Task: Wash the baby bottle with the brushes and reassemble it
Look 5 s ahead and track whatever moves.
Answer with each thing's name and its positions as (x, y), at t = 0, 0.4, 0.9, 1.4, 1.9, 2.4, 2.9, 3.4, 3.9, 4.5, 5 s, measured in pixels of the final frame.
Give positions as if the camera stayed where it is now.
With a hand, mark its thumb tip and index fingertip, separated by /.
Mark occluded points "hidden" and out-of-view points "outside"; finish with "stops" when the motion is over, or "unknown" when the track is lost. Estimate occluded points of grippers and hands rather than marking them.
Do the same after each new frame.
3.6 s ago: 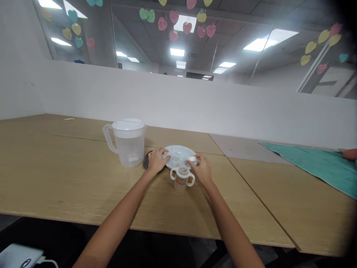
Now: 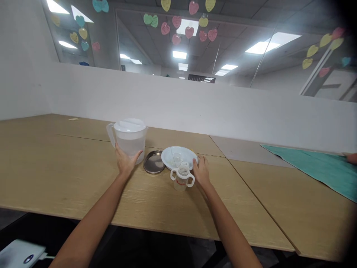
yellow sponge brush with green handle: hidden (199, 166) (199, 163) (199, 154) (201, 143) (195, 143) (191, 146) (182, 156) (189, 151) (195, 150) (193, 146)
weighted straw with disc: hidden hidden hidden (179, 159) (188, 155) (182, 147) (173, 139) (164, 137) (152, 160) stops
clear bottle cap: (176, 159) (176, 159) (176, 159) (176, 159) (176, 159) (176, 159) (176, 159) (176, 159) (176, 159) (181, 153) (182, 136)
left hand: (142, 151)/(116, 142) (147, 149)/(122, 138) (183, 164)/(177, 166) (184, 153)/(179, 165) (187, 157)/(189, 155) (189, 145)/(189, 146) (176, 132)/(175, 132) (166, 135)/(167, 136) (162, 154)/(160, 154) (182, 160)/(183, 154) (174, 135)/(178, 132)
right hand: (196, 160)/(198, 156) (199, 167)/(203, 159) (198, 167)/(198, 159) (206, 162)/(205, 155) (208, 156)/(205, 150) (202, 156)/(200, 158) (195, 158)/(195, 161) (194, 159)/(195, 166) (201, 156)/(199, 162) stops

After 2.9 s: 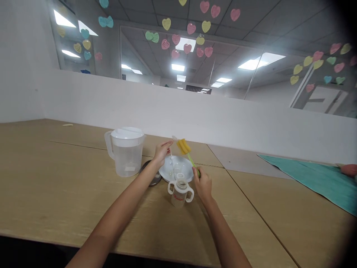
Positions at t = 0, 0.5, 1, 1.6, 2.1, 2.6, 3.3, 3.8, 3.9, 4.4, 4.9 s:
yellow sponge brush with green handle: (189, 156) (180, 166) (187, 161) (194, 160) (191, 156) (187, 160) (197, 154) (189, 158) (189, 158) (194, 150) (202, 155)
weighted straw with disc: (172, 149) (162, 147) (149, 171) stops
clear bottle cap: (176, 167) (176, 167) (176, 167) (179, 164) (180, 148) (179, 147) (166, 129) (158, 161) stops
left hand: (174, 141)/(173, 141) (163, 143)/(165, 145) (159, 164)/(157, 164) (180, 170)/(181, 163) (172, 144)/(176, 141) (173, 137)/(178, 142) (165, 135)/(164, 123) (154, 158)/(156, 154) (154, 160)/(157, 155) (156, 168)/(157, 162) (155, 167)/(160, 159)
right hand: (193, 169)/(193, 172) (193, 169)/(194, 177) (200, 167)/(198, 173) (200, 166)/(201, 173) (198, 166)/(198, 172) (192, 171)/(196, 174) (200, 168)/(200, 173) (195, 170)/(197, 175) (195, 170)/(197, 175) (197, 161)/(196, 167) (203, 166)/(200, 172)

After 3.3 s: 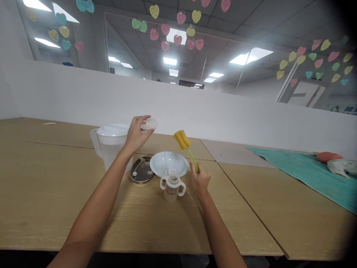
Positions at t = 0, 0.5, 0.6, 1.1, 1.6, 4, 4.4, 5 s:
yellow sponge brush with green handle: (188, 150) (181, 153) (181, 154) (185, 146) (194, 151) (197, 157) (189, 157) (175, 159)
clear bottle cap: (149, 125) (147, 159) (147, 159) (148, 161) (148, 162) hidden hidden hidden
clear silicone nipple: hidden hidden hidden hidden hidden (161, 164) (156, 159) (156, 154)
left hand: (154, 132)/(153, 119) (146, 155)/(148, 151) (146, 158)/(149, 153) (148, 165)/(149, 160) (147, 164)/(152, 156) (164, 166)/(163, 163) (160, 159)/(159, 159) (161, 159)/(155, 149)
right hand: (191, 163)/(192, 168) (186, 165)/(189, 170) (186, 165)/(189, 170) (188, 156)/(188, 162) (194, 160)/(192, 167) (197, 163)/(193, 168) unknown

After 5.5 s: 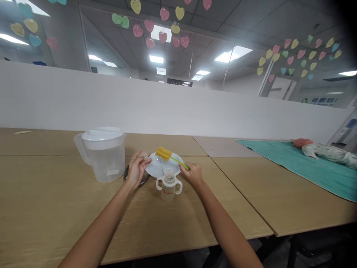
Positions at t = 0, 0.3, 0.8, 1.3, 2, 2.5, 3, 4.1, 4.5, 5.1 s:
baby bottle with white handles: (168, 188) (168, 188) (168, 188) (168, 188) (168, 188) (168, 188) (168, 188) (173, 189) (175, 190) (158, 176)
white screw collar ring: (168, 171) (168, 171) (168, 171) (168, 171) (167, 162) (150, 155) (138, 172) (136, 178) stops
clear silicone nipple: (146, 157) (143, 158) (145, 159) (139, 169) hidden hidden hidden hidden hidden hidden
left hand: (145, 157)/(142, 150) (148, 158)/(140, 151) (148, 161)/(147, 157) (142, 174)/(138, 166) (169, 167)/(169, 165) (149, 162)/(150, 158) (140, 171)/(141, 165) (166, 191)/(170, 180) (175, 196)/(173, 183) unknown

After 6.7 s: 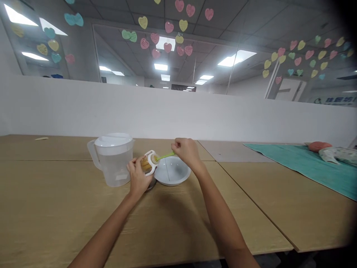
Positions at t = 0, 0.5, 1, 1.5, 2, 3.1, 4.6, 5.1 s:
baby bottle with white handles: (147, 165) (154, 168) (150, 163) (155, 174) (179, 195) stops
yellow sponge brush with green handle: (161, 158) (162, 160) (194, 153) (196, 162) (194, 174) stops
weighted straw with disc: (138, 176) (138, 176) (138, 176) (138, 176) (138, 176) (140, 172) (161, 168) (162, 172)
thin wire straw brush: (167, 170) (167, 170) (167, 170) (167, 170) (167, 170) (168, 169) (175, 135) (168, 151)
left hand: (155, 168)/(147, 157) (158, 172)/(153, 160) (149, 168)/(155, 157) (162, 178)/(156, 168) (183, 206)/(182, 185) (137, 176)/(143, 173) (162, 168)/(166, 166) (164, 172)/(165, 173)
right hand: (175, 145)/(177, 151) (176, 146)/(180, 152) (208, 144)/(210, 150) (199, 162)/(201, 164) (194, 176)/(199, 176) (171, 168)/(168, 168) (178, 147)/(178, 142) (166, 162)/(166, 161)

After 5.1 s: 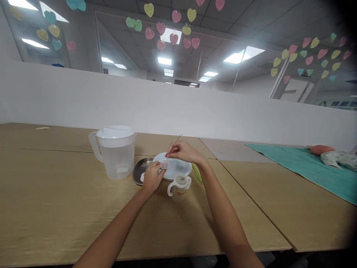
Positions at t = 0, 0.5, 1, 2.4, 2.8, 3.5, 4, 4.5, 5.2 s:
thin wire straw brush: (174, 145) (174, 151) (167, 160) (165, 166) (167, 165) hidden hidden hidden (207, 132)
right hand: (168, 157)/(168, 157) (168, 159)/(169, 158) (167, 162)/(167, 163) (165, 142)/(171, 157) (163, 146)/(168, 153) (156, 157)/(161, 161) (161, 159)/(164, 160) (160, 146)/(166, 153) (227, 118)/(221, 125)

